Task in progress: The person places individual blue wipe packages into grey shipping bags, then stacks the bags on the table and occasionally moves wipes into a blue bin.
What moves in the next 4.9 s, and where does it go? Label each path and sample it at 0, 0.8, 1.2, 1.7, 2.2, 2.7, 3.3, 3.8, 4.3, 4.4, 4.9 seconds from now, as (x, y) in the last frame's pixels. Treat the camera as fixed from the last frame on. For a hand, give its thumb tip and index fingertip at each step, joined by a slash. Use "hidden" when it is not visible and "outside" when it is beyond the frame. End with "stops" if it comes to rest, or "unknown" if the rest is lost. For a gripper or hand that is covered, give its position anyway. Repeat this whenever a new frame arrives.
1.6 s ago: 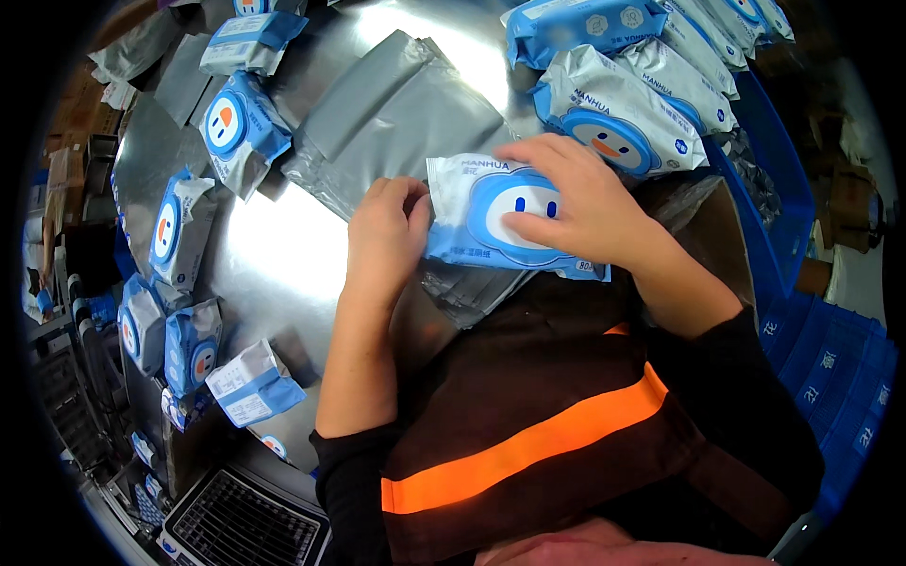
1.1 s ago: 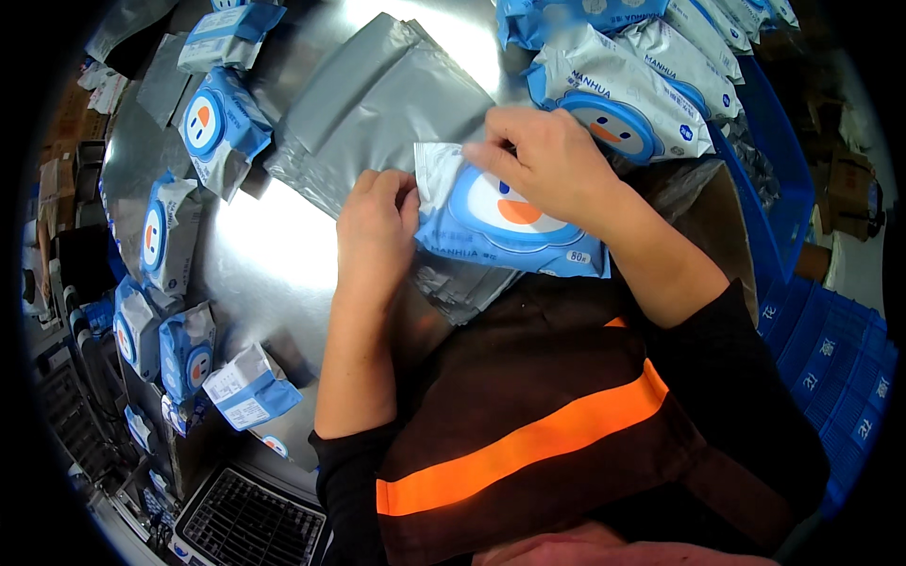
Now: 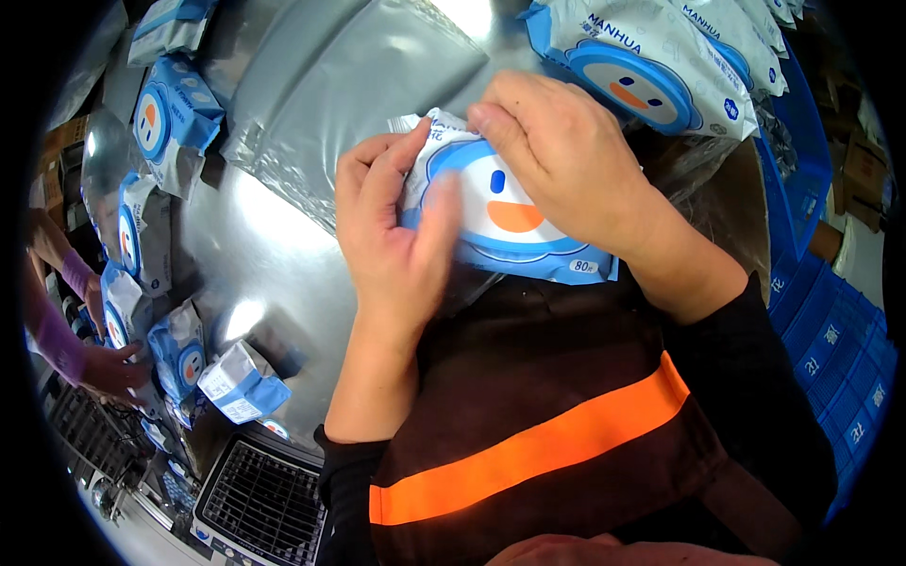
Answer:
blue and white wipe package: (498, 201) (501, 208) (489, 180) (483, 193) (493, 237) (462, 236) hidden hidden hidden hidden hidden
grey shipping bag: (354, 92) (340, 77) (331, 87) (343, 83) (412, 63) (398, 107) (364, 120) (386, 136) (389, 134) (374, 134) (371, 94)
left hand: (443, 180)/(424, 128) (375, 168)/(373, 153) (364, 170)/(360, 159) (377, 190)/(362, 179) (399, 224)/(369, 174) (397, 265)/(358, 208) (373, 227)/(388, 260) (367, 247)/(394, 273) (332, 271)/(331, 231) (369, 277)/(378, 236) (328, 178)/(348, 189)
right hand: (477, 123)/(491, 120) (581, 267)/(529, 202) (500, 248)/(490, 154) (515, 112)/(529, 95) (550, 192)/(559, 176) (541, 193)/(552, 183) (443, 240)/(437, 222) (548, 277)/(549, 267) (666, 177)/(666, 153) (560, 177)/(529, 183) (474, 74)/(487, 110)

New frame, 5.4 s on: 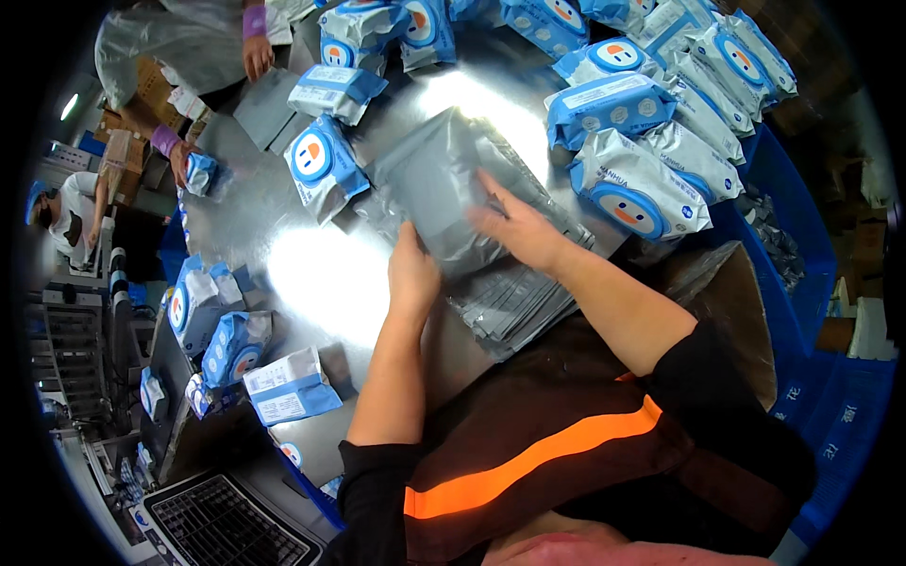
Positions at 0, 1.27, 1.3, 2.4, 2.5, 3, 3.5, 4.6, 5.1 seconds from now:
blue and white wipe package: (324, 167) (514, 225) (514, 226) (534, 236) (511, 220) (519, 197) (512, 201) hidden (564, 220)
grey shipping bag: hidden (447, 190) (447, 190) (453, 185) (437, 148) (442, 162) (472, 168) (505, 176) (505, 176)
white MANHUA wipe package: (638, 187) (638, 187) (638, 187) (638, 187) (638, 187) (638, 187) (638, 187) (647, 147) (659, 158)
blue wipe package with white label: (609, 109) (609, 109) (609, 109) (609, 109) (609, 109) (609, 109) (609, 109) (671, 124) (692, 122)
left hand: (434, 238)/(423, 222) (519, 313)/(519, 286) (513, 308)/(521, 290) (476, 245)/(478, 231) (456, 233)/(420, 194) (464, 269)/(432, 217) (480, 289)/(445, 235) (630, 130)/(622, 161) (423, 248)/(395, 219)
right hand: (464, 214)/(480, 173) (550, 274)/(541, 191) (556, 278)/(543, 195) (532, 280)/(534, 218) (523, 274)/(526, 211) (512, 238)/(531, 183) (510, 263)/(503, 210) (681, 120)/(699, 90) (645, 244)/(649, 205)

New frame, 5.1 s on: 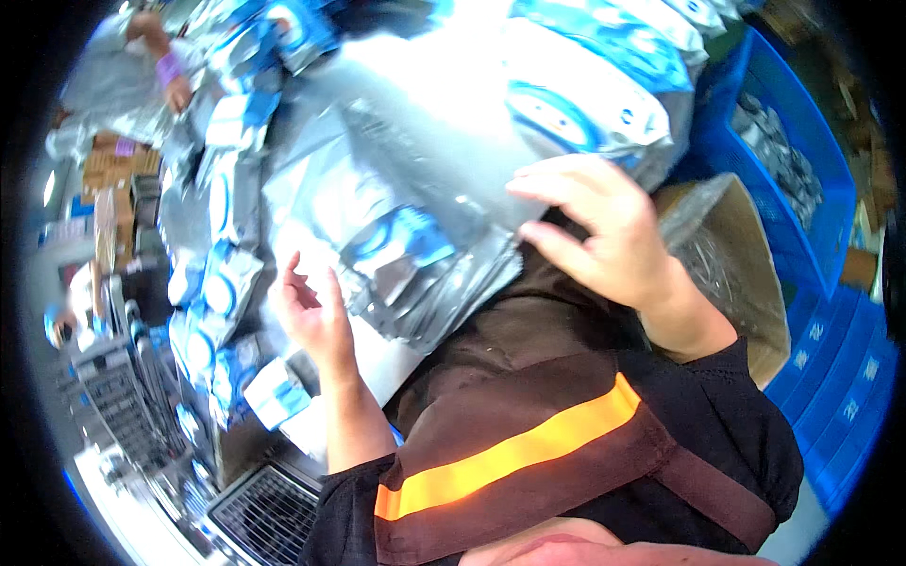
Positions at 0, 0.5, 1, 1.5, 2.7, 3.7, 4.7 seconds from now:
grey shipping bag: (361, 205) (349, 204) (367, 225) (339, 237) (352, 224) (816, 126) hidden
left hand: (325, 271)/(293, 254) (412, 276)/(370, 245) (371, 297)/(381, 310) (356, 319)/(379, 333) (324, 277)/(346, 283) (347, 224)/(312, 210) (432, 257)/(410, 216)
right hand: (534, 233)/(525, 182) (399, 236)/(359, 165) (439, 226)/(425, 193) (376, 348)/(374, 341) (392, 200)/(419, 220) (855, 167)/(847, 159) (296, 142)/(275, 89)

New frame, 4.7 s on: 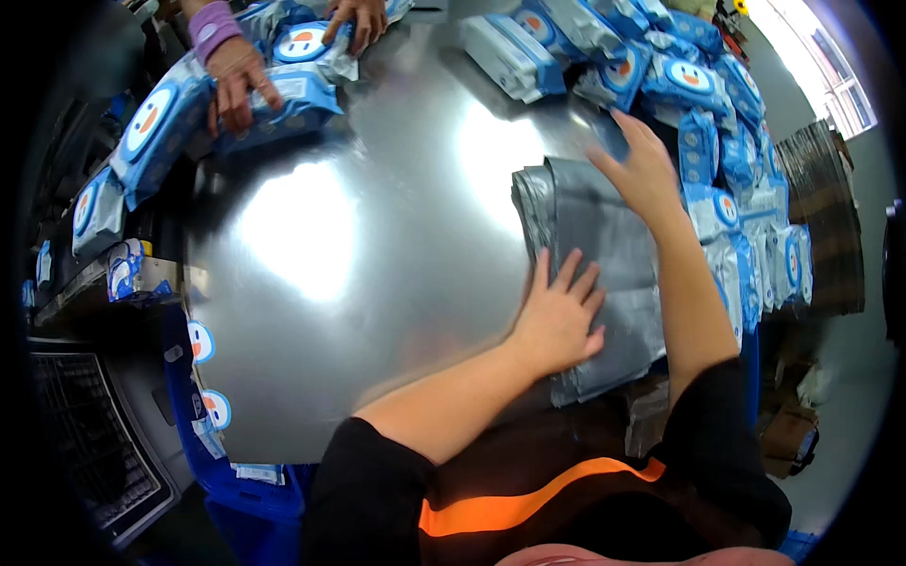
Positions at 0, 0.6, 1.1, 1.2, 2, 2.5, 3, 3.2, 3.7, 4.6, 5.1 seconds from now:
blue and white wipe package: hidden (495, 141) (549, 177) (640, 212) (637, 336) (642, 325) (653, 336) (633, 343) hidden hidden hidden
grey shipping bag: (602, 269) (602, 269) (602, 269) (602, 269) (611, 235) (631, 228) (632, 241) (612, 235) (585, 223) (612, 261) (612, 264)
left hand: (595, 332)/(600, 291) (603, 329)/(607, 300) (585, 320)/(594, 284) (581, 319)/(590, 284) (592, 265)/(589, 259) (598, 285)/(613, 238) (601, 333)/(618, 276) (593, 332)/(602, 271) (584, 322)/(578, 257) (551, 321)/(547, 264) (548, 313)/(548, 252)
right hand: (592, 153)/(621, 110) (563, 128)/(562, 129) (569, 222)/(595, 145) (637, 265)/(678, 196) (648, 382)/(665, 325) (633, 346)/(668, 296) (640, 340)/(688, 296) (624, 388)/(666, 305) (637, 247)/(650, 223) (567, 357)/(574, 358) (567, 372)/(576, 368)

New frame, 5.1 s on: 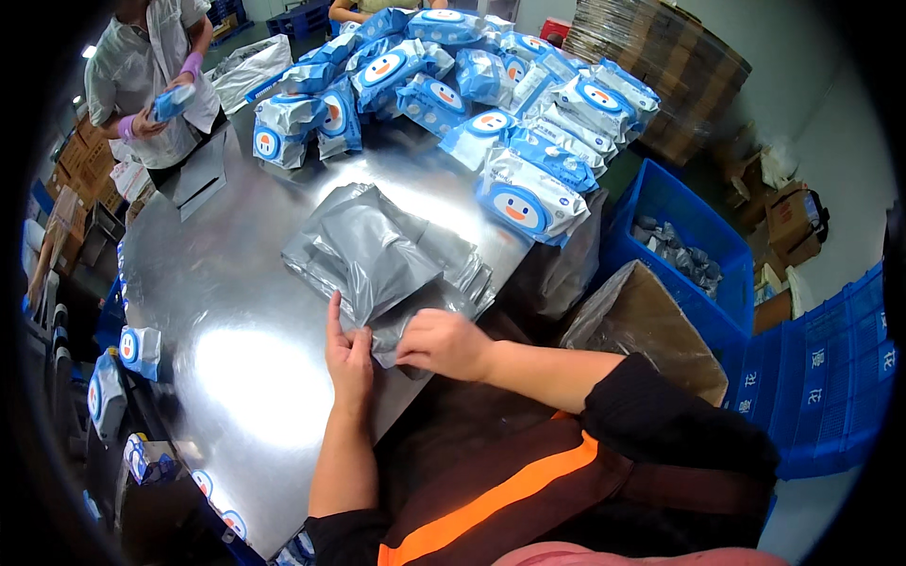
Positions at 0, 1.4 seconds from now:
left hand: (365, 330)/(336, 293) (347, 307)/(329, 283)
right hand: (403, 360)/(405, 352) (392, 258)/(399, 241)

